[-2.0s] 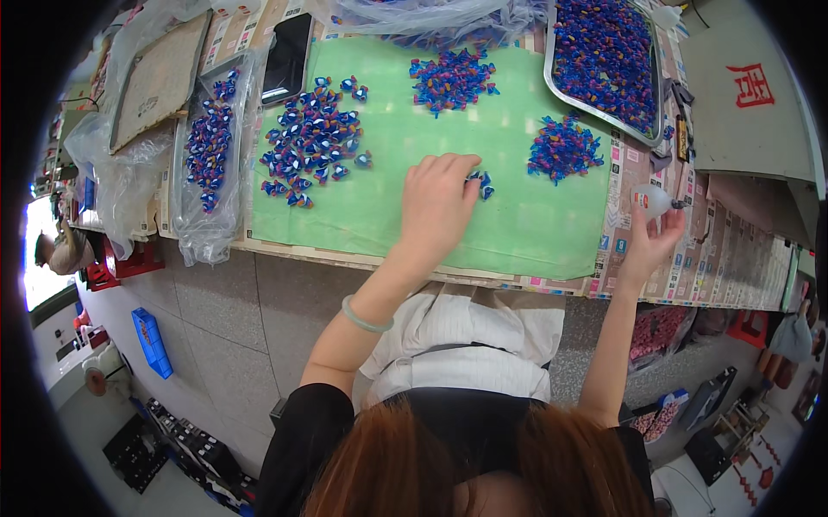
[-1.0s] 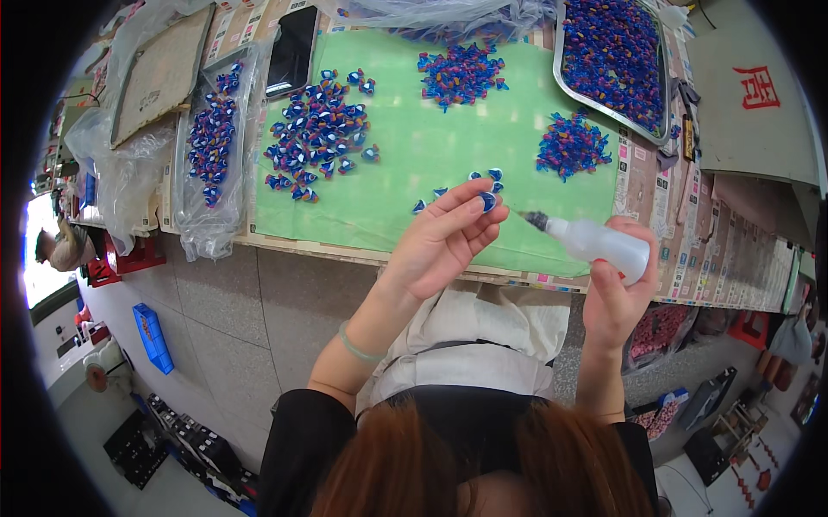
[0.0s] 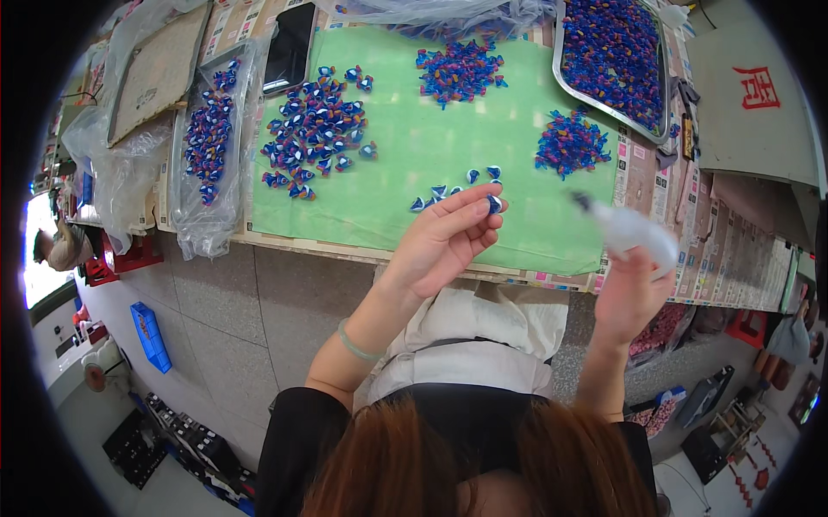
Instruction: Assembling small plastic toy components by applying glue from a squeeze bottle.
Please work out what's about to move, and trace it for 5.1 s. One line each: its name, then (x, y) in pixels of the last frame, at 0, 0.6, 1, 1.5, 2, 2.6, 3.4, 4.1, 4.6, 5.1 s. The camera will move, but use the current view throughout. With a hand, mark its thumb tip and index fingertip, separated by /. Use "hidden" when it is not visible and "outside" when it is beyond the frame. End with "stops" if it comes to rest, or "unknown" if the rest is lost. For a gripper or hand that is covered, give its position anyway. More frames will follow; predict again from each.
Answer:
translucent glue squeeze bottle: (631, 233) (656, 204) (656, 204) (656, 204) (656, 204) (656, 204) (656, 204) (613, 224) (577, 239) (571, 237)
small blue and orange plastic fin: hidden hidden (552, 166) (508, 212) (510, 214) (512, 215) (516, 217) (499, 203) (493, 216) (492, 215)
left hand: (478, 204)/(495, 188) (473, 197)/(485, 185) (466, 203)/(477, 191) (486, 210)/(497, 198) (501, 225)/(502, 199) (501, 226)/(503, 203) (492, 213)/(501, 204) (472, 195)/(487, 185) (471, 201)/(482, 194) unknown
right hand: (627, 251)/(641, 237) (592, 197)/(590, 186) (562, 178)/(560, 169) (518, 214)/(516, 211) (522, 215)/(518, 214) (527, 214)/(523, 215) (653, 223)/(676, 219) (605, 238)/(615, 207) (566, 254)/(593, 233) (564, 249)/(588, 233)

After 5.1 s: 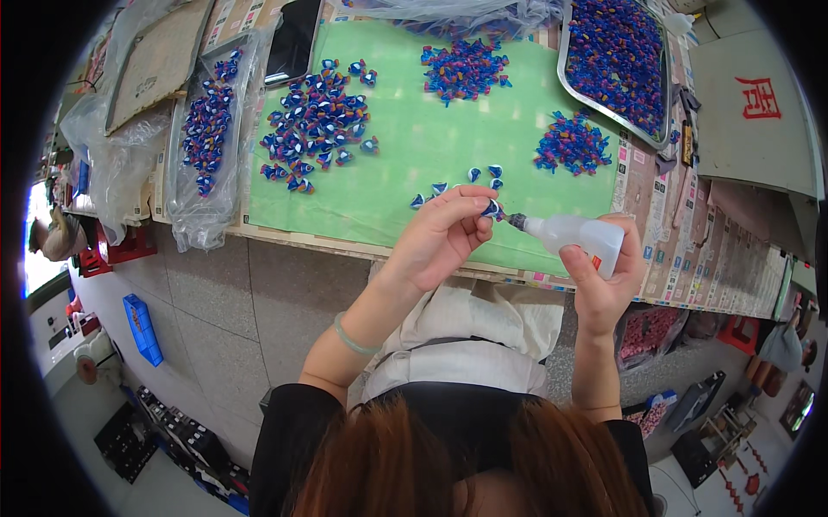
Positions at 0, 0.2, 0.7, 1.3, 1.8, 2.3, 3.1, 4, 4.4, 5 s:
translucent glue squeeze bottle: (577, 239) (627, 228) (651, 212) stops
blue and white toy body: (488, 206) (488, 205) (436, 175) (439, 175) (492, 191) (496, 200) (505, 213) (505, 214) (442, 175) (386, 156)
small blue and pink plastic fin: hidden hidden hidden (507, 130) (500, 198) (502, 203) (516, 206) (501, 227) hidden hidden
right hand: (569, 250)/(593, 236) (619, 239)/(631, 230) (659, 213)/(678, 213) (512, 111)/(515, 110) (511, 197)/(510, 195) (511, 206)/(513, 206) (508, 228)/(522, 227) (531, 208)/(524, 218) (571, 218)/(572, 206) (647, 206)/(662, 200)

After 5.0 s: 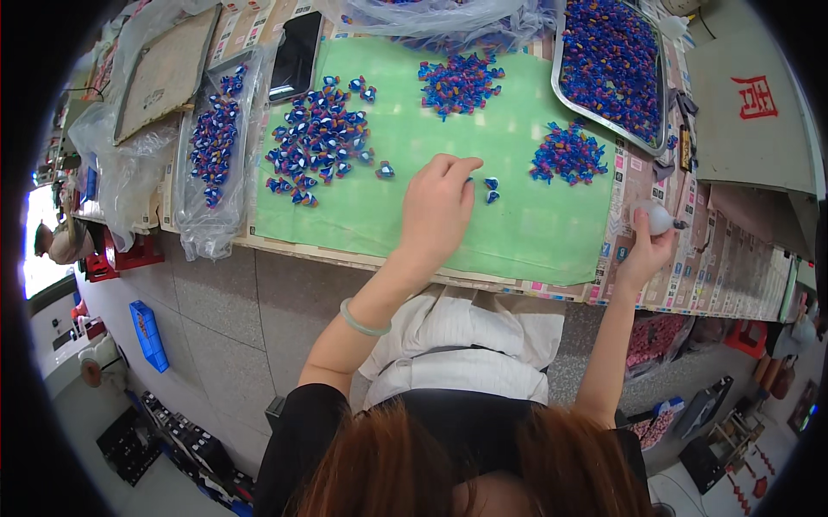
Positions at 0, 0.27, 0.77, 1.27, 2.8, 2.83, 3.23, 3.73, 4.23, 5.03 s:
translucent glue squeeze bottle: (655, 217) (632, 231) (575, 261) (572, 259) (654, 221) stops
blue and white toy body: (468, 182) (482, 197) (485, 211) (490, 214) (493, 212) (494, 214) (496, 218) (496, 223) (495, 224) (508, 234)
small blue and pink plastic fin: hidden hidden hidden hidden (532, 210) (525, 215) (501, 221) (503, 224) (502, 225) (517, 237)
left hand: (472, 185)/(477, 173) (475, 199)/(483, 184) (468, 208)/(483, 197) (473, 212)/(490, 201) (478, 209)/(490, 200) (479, 210)/(492, 201) (485, 216)/(495, 206) (495, 235)/(499, 211) (494, 237)/(500, 215) (497, 240)/(512, 218)
right hand: (645, 212)/(660, 205) (629, 238)/(633, 210) (566, 282)/(599, 251) (562, 274)/(595, 250) (547, 209)/(536, 202) (539, 214)/(528, 206) (513, 226)/(510, 212) (517, 226)/(514, 227) (519, 227)/(516, 227) (522, 250)/(522, 237)

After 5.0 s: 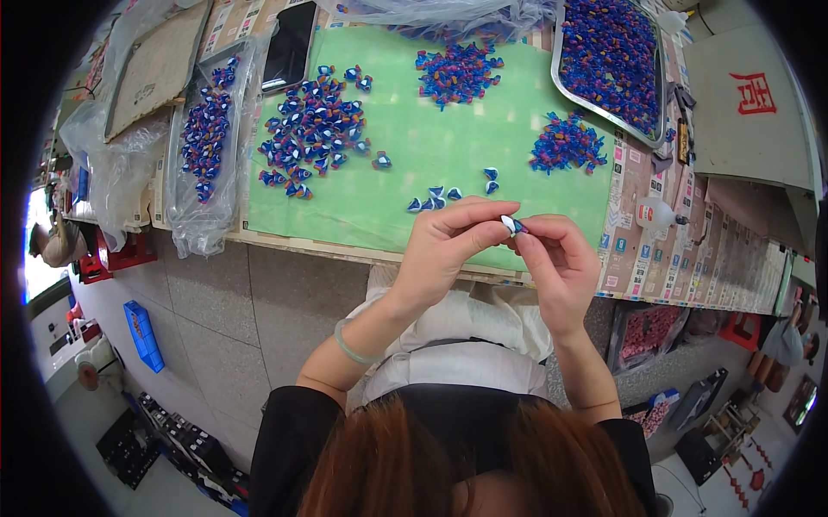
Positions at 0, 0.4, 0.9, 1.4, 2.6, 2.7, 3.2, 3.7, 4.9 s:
right hand: (523, 241)/(524, 228) (519, 246)/(526, 240) (520, 233)/(527, 221) (526, 225)/(520, 220) (517, 246)/(523, 243) (516, 247)/(522, 244) (524, 245)/(523, 230) (531, 239)/(532, 222) (630, 245)/(658, 237)

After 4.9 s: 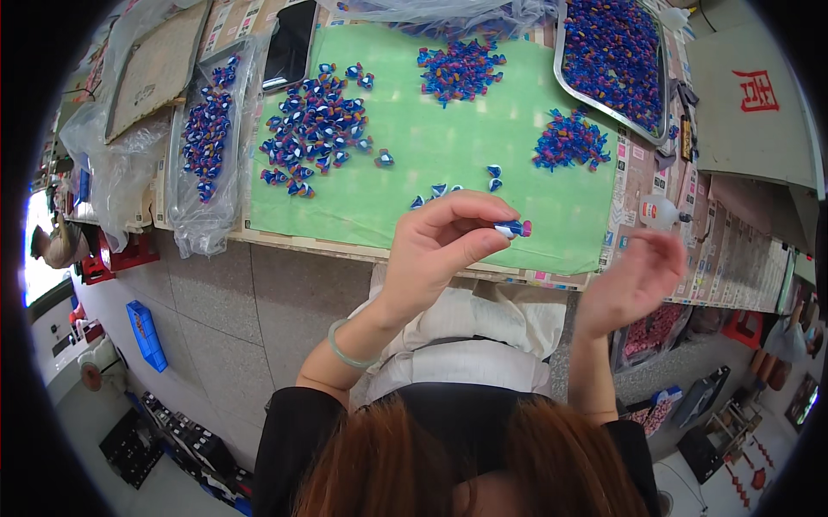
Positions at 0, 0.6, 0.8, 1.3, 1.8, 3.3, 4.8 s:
translucent glue squeeze bottle: (659, 212) (665, 227) (615, 227) (583, 238) (582, 236) (657, 206) (657, 206)
blue and white toy body: (510, 229) (485, 196) (481, 195) (484, 203) (487, 203) (426, 177) (493, 210)
small blue and pink plastic fin: (525, 229) (499, 196) (493, 197) (495, 209) (497, 211) (431, 178) hidden
small blue and pink plastic fin: hidden hidden hidden hidden hidden (463, 107) (500, 215)
left hand: (499, 235)/(509, 218) (467, 192)/(484, 178) (465, 191)/(479, 179) (468, 195)/(483, 188) (472, 196)/(485, 188) (408, 178)/(419, 164) (482, 221)/(490, 196)
right hand: (636, 244)/(665, 237) (673, 221)/(670, 203) (623, 240)/(620, 207) (572, 260)/(607, 226) (568, 252)/(603, 228) (473, 112)/(475, 108) (514, 217)/(510, 209)

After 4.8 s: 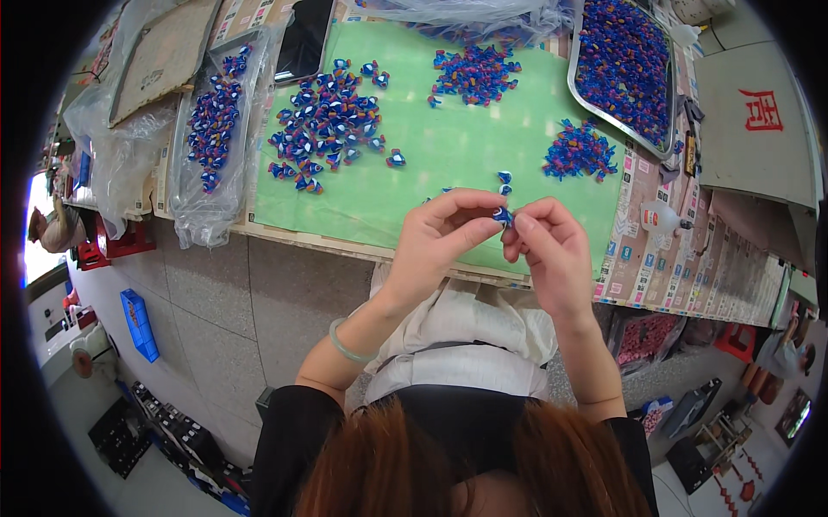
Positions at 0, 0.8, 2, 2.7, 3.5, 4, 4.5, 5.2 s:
translucent glue squeeze bottle: (660, 218) (660, 218) (609, 236) (588, 258) (666, 224) stops
blue and white toy body: (502, 216) (493, 232) (374, 167) stops
blue and white toy body: (505, 177) (505, 177) (506, 198) (503, 209) (496, 202) (503, 207) (501, 209) (507, 217)
small blue and pink plastic fin: (508, 221) (497, 233) hidden hidden hidden hidden hidden hidden
small blue and red plastic fin: hidden hidden hidden hidden hidden (598, 174) (589, 203) (545, 222)
left hand: (491, 226)/(500, 202) (478, 221)/(485, 219) (497, 200)/(508, 189) (488, 205)/(504, 195) (482, 200)/(497, 190) (485, 203)/(498, 195) (486, 205)/(498, 196) (496, 214)/(508, 202)
right hand: (523, 224)/(519, 215) (507, 244)/(506, 227) (601, 250)/(619, 224) (573, 272)/(606, 251) (664, 231)/(677, 231) (611, 187)/(615, 186) (595, 201)/(598, 196) (556, 225)/(548, 214)

